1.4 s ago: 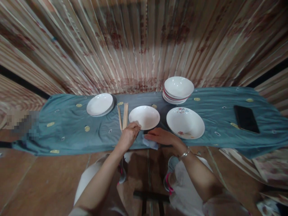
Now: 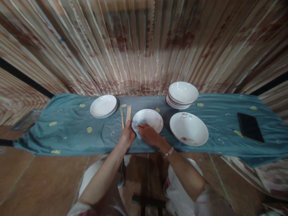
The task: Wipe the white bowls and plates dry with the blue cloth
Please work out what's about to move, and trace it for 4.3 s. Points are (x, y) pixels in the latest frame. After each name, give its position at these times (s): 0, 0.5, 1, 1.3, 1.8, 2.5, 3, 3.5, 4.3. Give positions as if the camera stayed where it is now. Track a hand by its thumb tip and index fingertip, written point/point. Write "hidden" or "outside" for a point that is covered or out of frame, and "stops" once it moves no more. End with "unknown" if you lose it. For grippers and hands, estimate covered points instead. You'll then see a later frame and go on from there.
blue cloth: (138, 127) (137, 116) (154, 114) (157, 123) (147, 130) (146, 117) (153, 125) (140, 134) (132, 117)
right hand: (139, 132)/(134, 129) (139, 122)/(136, 114) (151, 121)/(151, 117) (156, 128)/(156, 128) (147, 136)/(146, 136) (145, 123)/(143, 118) (152, 130)/(150, 126) (143, 136)/(139, 133) (135, 122)/(132, 115)

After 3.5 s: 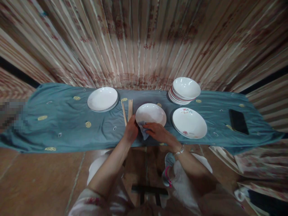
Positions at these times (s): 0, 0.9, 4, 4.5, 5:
blue cloth: (143, 129) (134, 112) (154, 121) (144, 127) (135, 121)
right hand: (146, 131)/(142, 127) (137, 116)/(134, 109) (154, 124)/(155, 123) (145, 129)/(143, 127) (140, 123)/(135, 116)

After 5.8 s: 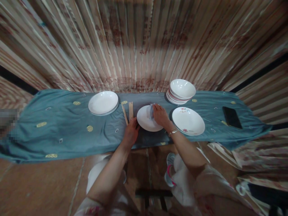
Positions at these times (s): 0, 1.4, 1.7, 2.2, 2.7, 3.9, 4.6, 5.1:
blue cloth: (151, 111) (143, 121) (144, 115) (152, 119) (150, 128) (138, 118) (155, 110) (155, 123)
right hand: (155, 112)/(153, 106) (146, 124)/(140, 118) (146, 119)/(144, 113) (155, 123)/(152, 120) (153, 129)/(148, 125) (142, 123)/(136, 118) (154, 115)/(152, 112) (156, 126)/(156, 124)

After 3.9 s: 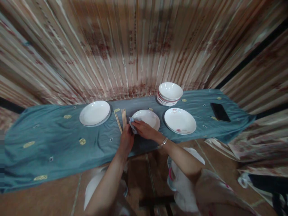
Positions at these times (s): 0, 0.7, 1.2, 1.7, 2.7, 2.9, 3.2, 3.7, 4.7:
blue cloth: (132, 124) (148, 114) (150, 127) (134, 133) (134, 132) (139, 138) (148, 139) (155, 129) (144, 130)
right hand: (136, 129)/(130, 124) (147, 119)/(145, 116) (150, 130)/(151, 128) (137, 133)/(136, 131) (137, 135)/(133, 131) (142, 137)/(137, 134) (150, 137)/(145, 135) (156, 129)/(155, 129) (145, 129)/(142, 129)

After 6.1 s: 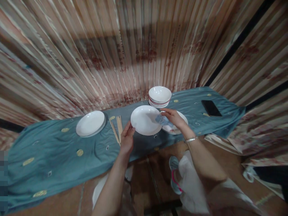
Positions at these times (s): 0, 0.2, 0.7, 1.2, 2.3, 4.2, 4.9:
white plate: (146, 120) (161, 118) (174, 118) (172, 120) stops
white plate: (90, 123) (90, 123) (90, 123) (90, 123) (90, 123) (93, 124) (121, 128)
blue cloth: (162, 120) (176, 118) (185, 119) (182, 121) (153, 125) (109, 131) (136, 142)
left hand: (136, 127)/(133, 120) (150, 125)/(147, 118) (164, 126)/(161, 119) (163, 126)/(160, 120) (145, 129)/(138, 121) unknown
right hand: (160, 113)/(158, 111) (175, 111)/(172, 108) (184, 112)/(184, 109) (182, 115)/(183, 111) (153, 120)/(150, 115) (105, 125)/(107, 127) (133, 132)/(137, 138)

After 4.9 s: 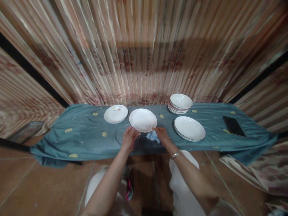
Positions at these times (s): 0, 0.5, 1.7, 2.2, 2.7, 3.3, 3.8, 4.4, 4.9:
white plate: (143, 120) (153, 127) (153, 123) stops
blue cloth: (153, 136) (167, 144) (154, 119) (143, 116) (144, 124) (154, 135) (159, 127) (154, 118) (147, 121)
left hand: (135, 127)/(132, 128) (145, 131)/(142, 131) (145, 123)/(143, 122) (144, 123)/(143, 121) (142, 122)/(144, 123) (145, 124)/(143, 122) stops
right hand: (152, 126)/(154, 133) (162, 133)/(164, 140) (156, 120)/(155, 119) (145, 120)/(142, 114) (146, 126)/(142, 125) (156, 136)/(152, 136) (162, 128)/(159, 128) (156, 124)/(152, 118) (150, 127)/(144, 123)

